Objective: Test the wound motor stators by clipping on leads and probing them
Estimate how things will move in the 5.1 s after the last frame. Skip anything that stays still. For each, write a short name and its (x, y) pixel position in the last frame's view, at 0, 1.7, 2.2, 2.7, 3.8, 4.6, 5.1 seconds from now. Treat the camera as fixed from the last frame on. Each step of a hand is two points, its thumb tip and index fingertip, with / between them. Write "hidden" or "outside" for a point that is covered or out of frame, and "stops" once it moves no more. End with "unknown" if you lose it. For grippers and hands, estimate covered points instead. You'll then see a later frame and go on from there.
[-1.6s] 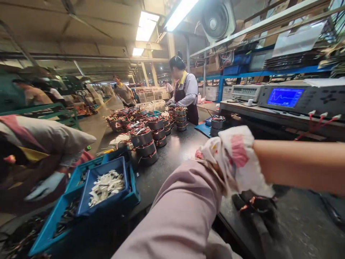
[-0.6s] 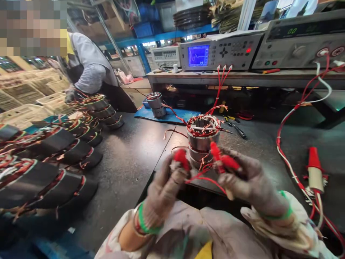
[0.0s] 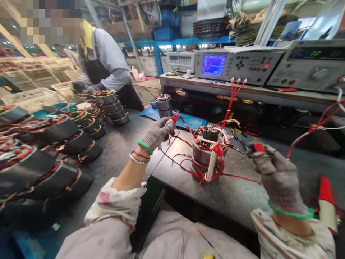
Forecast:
red alligator test clip: (172, 121) (157, 141) (168, 145) (168, 145) (166, 145) (169, 167) (169, 162)
red alligator clip with white sleeve: (214, 160) (214, 160) (233, 187) (211, 187) (211, 187) (214, 182) (207, 195)
red alligator test clip: (259, 148) (247, 175) (243, 182) (244, 168) (230, 140) (222, 187) (214, 200)
left hand: (177, 126)/(173, 127) (164, 140)/(162, 145) (171, 147)/(169, 148) (172, 146)/(169, 148) (171, 146)/(168, 151) (172, 171)/(167, 167) (173, 167)/(168, 164)
right hand: (252, 152)/(249, 146) (238, 157)/(240, 158) (234, 197)/(225, 188) (231, 170)/(230, 164) (226, 142)/(224, 142) (208, 189)/(210, 179) (206, 202)/(205, 191)

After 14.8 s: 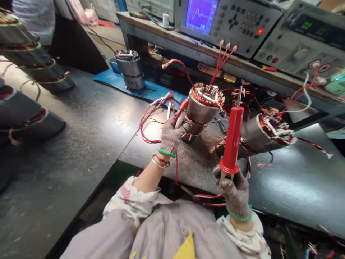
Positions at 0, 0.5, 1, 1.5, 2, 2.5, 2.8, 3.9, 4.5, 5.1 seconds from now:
large red high-voltage probe: (232, 144) (232, 152) (220, 161) (220, 143) (209, 169) (199, 165) (212, 163) (234, 178) (238, 179) (220, 176)
slim red test lead clip: hidden (166, 100) (177, 133) (167, 102) (160, 130) (162, 130) (161, 123) (221, 142) (219, 137) (210, 146)
right hand: (222, 178)/(222, 168) (228, 186)/(231, 168) (232, 185)/(240, 170) (230, 175)/(239, 157) (217, 187)/(221, 171) (209, 184)/(212, 169) (218, 186)/(224, 172) (252, 211)/(271, 199) (252, 211)/(273, 200) (230, 201)/(234, 187)

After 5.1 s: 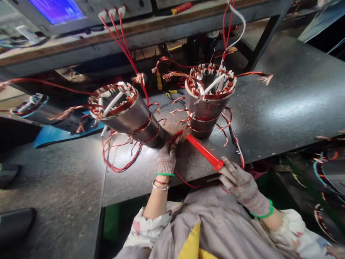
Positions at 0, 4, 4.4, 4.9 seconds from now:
red alligator test clip: hidden (158, 207) (111, 233) outside
red alligator clip with white sleeve: hidden outside outside (106, 241)
red alligator test clip: hidden (171, 182) (151, 207) (110, 256)
large red high-voltage probe: (207, 154) (250, 130) stops
slim red test lead clip: (175, 137) (241, 150) stops
left hand: (175, 143)/(177, 140) (181, 242)/(176, 202) unknown
right hand: (222, 173)/(219, 160) (163, 199)/(164, 183) outside outside/(97, 242)

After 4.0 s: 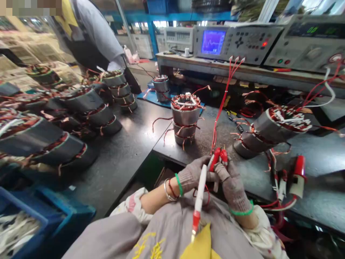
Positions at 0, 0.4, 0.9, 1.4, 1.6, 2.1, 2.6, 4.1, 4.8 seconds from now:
red alligator test clip: (215, 160) (193, 151) (165, 140) (156, 128) (152, 123) (143, 104) (140, 102) (140, 129) (144, 128)
red alligator clip with white sleeve: (199, 201) (181, 205) (183, 154) (183, 137) (194, 126) (192, 122) (192, 122) (179, 118) (188, 138)
red alligator test clip: (224, 156) (213, 156) (198, 155) (188, 132) (200, 115) (219, 104) (212, 97) (189, 124) (195, 136)
right hand: (215, 160)/(214, 155) (187, 189)/(185, 181) (194, 161)/(191, 147) (180, 143)/(178, 123) (188, 125)/(188, 125) (206, 110)/(207, 108) (208, 101)/(211, 97) (182, 128)/(188, 123) (183, 142)/(184, 140)

